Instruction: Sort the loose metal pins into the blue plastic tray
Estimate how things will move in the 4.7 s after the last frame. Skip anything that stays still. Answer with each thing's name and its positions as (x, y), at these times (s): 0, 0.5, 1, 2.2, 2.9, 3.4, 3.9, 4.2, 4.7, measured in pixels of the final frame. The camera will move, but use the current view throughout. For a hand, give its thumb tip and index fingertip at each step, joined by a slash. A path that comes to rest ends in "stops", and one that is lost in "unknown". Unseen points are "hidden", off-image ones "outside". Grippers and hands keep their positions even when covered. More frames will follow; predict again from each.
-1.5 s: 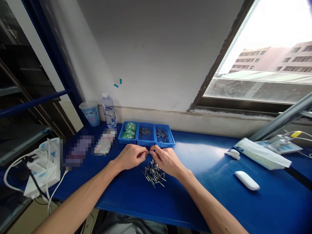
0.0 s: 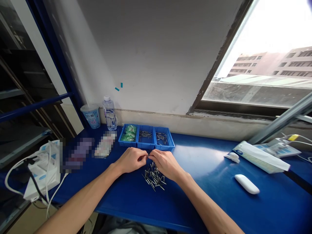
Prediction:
metal pin: (148, 155) (149, 156) (148, 156) (149, 155) (165, 130) hidden hidden hidden hidden
left hand: (145, 157)/(143, 163) (145, 158)/(143, 162) (145, 158)/(145, 163) (145, 158)/(142, 163) (146, 158)/(149, 158) (149, 166)/(148, 166) (146, 154)/(147, 154) (145, 151)/(146, 150) (146, 158)/(148, 157)
right hand: (150, 155)/(150, 158) (150, 157)/(150, 158) (149, 158)/(150, 158) (150, 156)/(149, 157) (170, 136)/(168, 131) (150, 154)/(150, 160) (150, 153)/(149, 156) (151, 152)/(150, 154) (149, 153)/(151, 158)

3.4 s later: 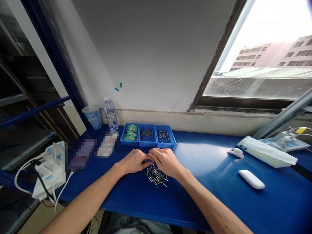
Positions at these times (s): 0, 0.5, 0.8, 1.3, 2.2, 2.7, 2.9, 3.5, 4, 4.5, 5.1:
metal pin: hidden (149, 151) (149, 149) (149, 153) (149, 150) (150, 150) (150, 148) (149, 151) (149, 151) (150, 149) (163, 138)
left hand: (151, 164)/(150, 164) (148, 152)/(149, 152) (147, 149)/(147, 149) (148, 156)/(149, 156) (148, 153)/(148, 155) (147, 151)/(147, 153) (145, 150)/(145, 153) (147, 154)/(147, 157) (146, 152)/(146, 155) (147, 150)/(147, 153) (146, 147)/(145, 151)
right hand: (152, 152)/(152, 158) (151, 151)/(150, 154) (153, 150)/(151, 152) (151, 152)/(152, 156) (151, 151)/(149, 152) (154, 148)/(152, 151) (156, 147)/(154, 149) (150, 151)/(150, 156) (152, 149)/(151, 153) (154, 147)/(153, 151) (167, 140)/(164, 140)

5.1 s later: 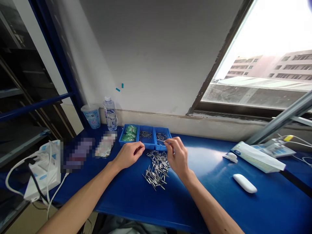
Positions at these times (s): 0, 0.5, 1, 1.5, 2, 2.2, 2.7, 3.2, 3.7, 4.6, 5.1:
left hand: (145, 149)/(144, 153) (148, 158)/(149, 156) (147, 156)/(148, 156) (146, 150)/(150, 148) (147, 153)/(145, 155) (147, 154)/(145, 158) (147, 153)/(146, 156) stops
right hand: (166, 142)/(163, 143) (155, 150)/(153, 152) (152, 155)/(151, 157) (153, 153)/(149, 153) (152, 152)/(148, 149) (151, 153)/(146, 149) (151, 153)/(148, 153) (153, 150)/(150, 152) stops

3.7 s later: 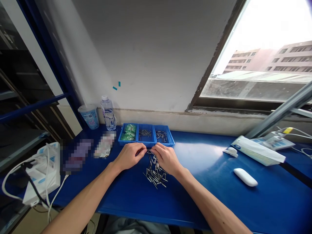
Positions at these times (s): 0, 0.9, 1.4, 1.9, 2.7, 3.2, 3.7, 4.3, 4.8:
metal pin: (149, 150) (149, 149) (148, 148) (148, 150) (160, 142) hidden hidden hidden hidden
right hand: (153, 147)/(151, 152) (152, 147)/(151, 151) (153, 147)/(150, 151) (152, 148)/(149, 151) (166, 142)/(160, 142) (157, 145)/(155, 147) (153, 150)/(152, 152) (154, 148)/(151, 148) (152, 150)/(149, 152)

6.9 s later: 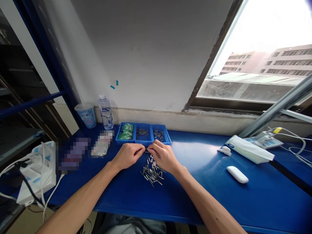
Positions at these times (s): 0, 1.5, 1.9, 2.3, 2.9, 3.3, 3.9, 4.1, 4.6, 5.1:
metal pin: hidden (147, 151) (147, 151) (147, 151) (146, 149) (148, 152) (146, 149) (147, 152) (147, 146) (165, 132)
left hand: (144, 149)/(145, 153) (143, 153)/(144, 151) (146, 152)/(149, 147) (145, 151)/(147, 154) (142, 150)/(143, 154) (146, 155)/(143, 161) (145, 149)/(144, 154) (147, 152)/(146, 158) (144, 149)/(144, 153) (145, 154)/(146, 151)
right hand: (150, 148)/(148, 151) (151, 150)/(150, 152) (149, 156)/(146, 158) (149, 151)/(147, 151) (150, 148)/(148, 149) (147, 149)/(152, 160) (150, 148)/(147, 152) (148, 148)/(151, 157) (152, 145)/(149, 149) (166, 135)/(164, 133)

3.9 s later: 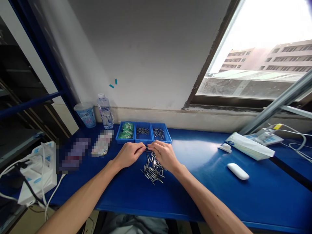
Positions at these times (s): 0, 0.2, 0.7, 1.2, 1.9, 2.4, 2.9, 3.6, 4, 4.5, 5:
metal pin: (147, 148) (148, 151) (147, 145) (165, 130) hidden hidden hidden hidden hidden hidden hidden
metal pin: hidden hidden hidden hidden (148, 148) (148, 150) (148, 148) (148, 146) (149, 148) (166, 134) hidden
left hand: (145, 147)/(145, 153) (147, 151)/(146, 156) (145, 147)/(145, 151) (145, 153)/(146, 150) (147, 150)/(147, 149) (147, 153)/(146, 154) (147, 150)/(147, 151) (145, 146)/(144, 150) (147, 148)/(147, 151) (145, 147)/(144, 149) (147, 160)/(150, 159)
right hand: (151, 146)/(148, 150) (149, 147)/(152, 156) (152, 144)/(149, 148) (166, 133)/(164, 131) (152, 147)/(151, 150) (148, 148)/(150, 152) (150, 149)/(149, 152) (152, 145)/(152, 150) (150, 144)/(154, 154) (169, 135)/(165, 136) (153, 145)/(153, 149)

